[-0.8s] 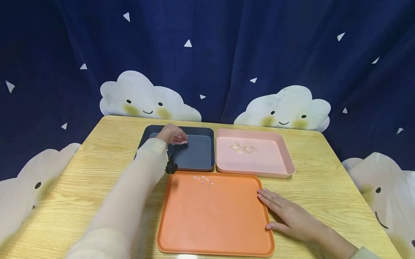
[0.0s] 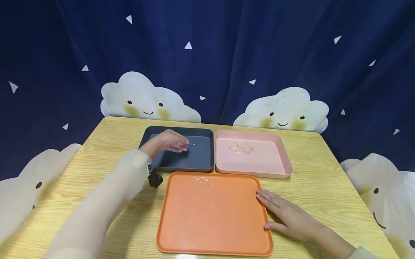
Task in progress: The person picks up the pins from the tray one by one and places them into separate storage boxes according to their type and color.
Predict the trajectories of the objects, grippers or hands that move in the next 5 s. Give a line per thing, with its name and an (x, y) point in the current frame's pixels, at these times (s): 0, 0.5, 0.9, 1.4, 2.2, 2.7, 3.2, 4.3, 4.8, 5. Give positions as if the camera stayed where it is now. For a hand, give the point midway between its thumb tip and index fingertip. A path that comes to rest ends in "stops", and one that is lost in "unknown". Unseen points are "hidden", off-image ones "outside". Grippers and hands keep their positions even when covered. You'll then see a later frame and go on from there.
silver safety pin: (196, 178) (196, 178) (196, 178) (194, 182) (192, 184) (194, 188) (192, 188) (179, 155) (172, 145) (170, 145)
left hand: (191, 143) (192, 165) (198, 184) (191, 187) (188, 185) (194, 188) (193, 184) (183, 151) (175, 142) (175, 141)

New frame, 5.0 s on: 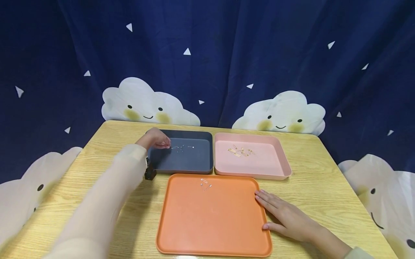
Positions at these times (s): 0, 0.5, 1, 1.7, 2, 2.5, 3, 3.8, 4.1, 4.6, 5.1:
silver safety pin: (170, 147) (163, 148) (162, 149) (161, 150) (161, 150) (161, 150) (161, 150) (161, 150) (161, 150) (161, 150) hidden
silver safety pin: (201, 183) (201, 183) (201, 183) (201, 183) (201, 183) (201, 183) (198, 184) (195, 187) (195, 181) (191, 173) (190, 154)
left hand: (175, 144) (163, 147) (163, 147) (179, 149) (193, 163) (202, 187) (196, 189) (196, 185) (197, 179) (196, 169) (193, 150)

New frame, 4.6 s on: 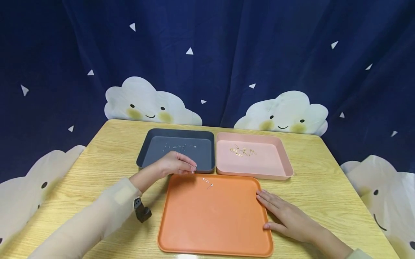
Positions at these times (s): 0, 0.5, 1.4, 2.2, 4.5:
silver safety pin: (193, 172) (192, 153) (188, 146) (187, 149) hidden
left hand: (197, 168) (195, 149) (190, 142) (192, 143) unknown

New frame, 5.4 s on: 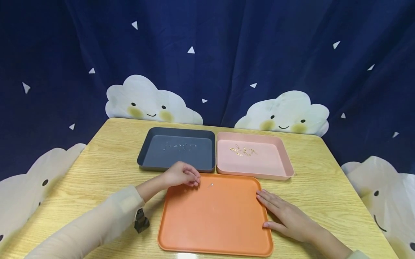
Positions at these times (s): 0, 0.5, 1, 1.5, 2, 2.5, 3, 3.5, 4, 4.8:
silver safety pin: (198, 183) (197, 174) (194, 160) (187, 152) (186, 149) (188, 147) stops
left hand: (200, 179) (200, 169) (195, 155) (188, 147) (188, 146) (193, 145) (193, 142) (204, 158) (212, 186) (210, 188)

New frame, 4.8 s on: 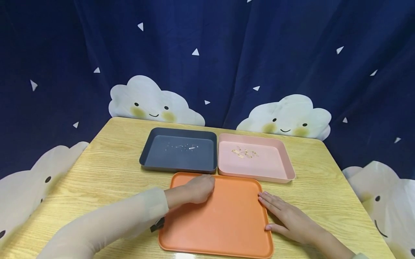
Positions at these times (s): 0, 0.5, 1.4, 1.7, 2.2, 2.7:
silver safety pin: (211, 190) (210, 194) (201, 180) (197, 174) (187, 159) (179, 149)
left hand: (212, 189) (212, 193) (204, 181) (200, 174) (190, 159) (181, 148)

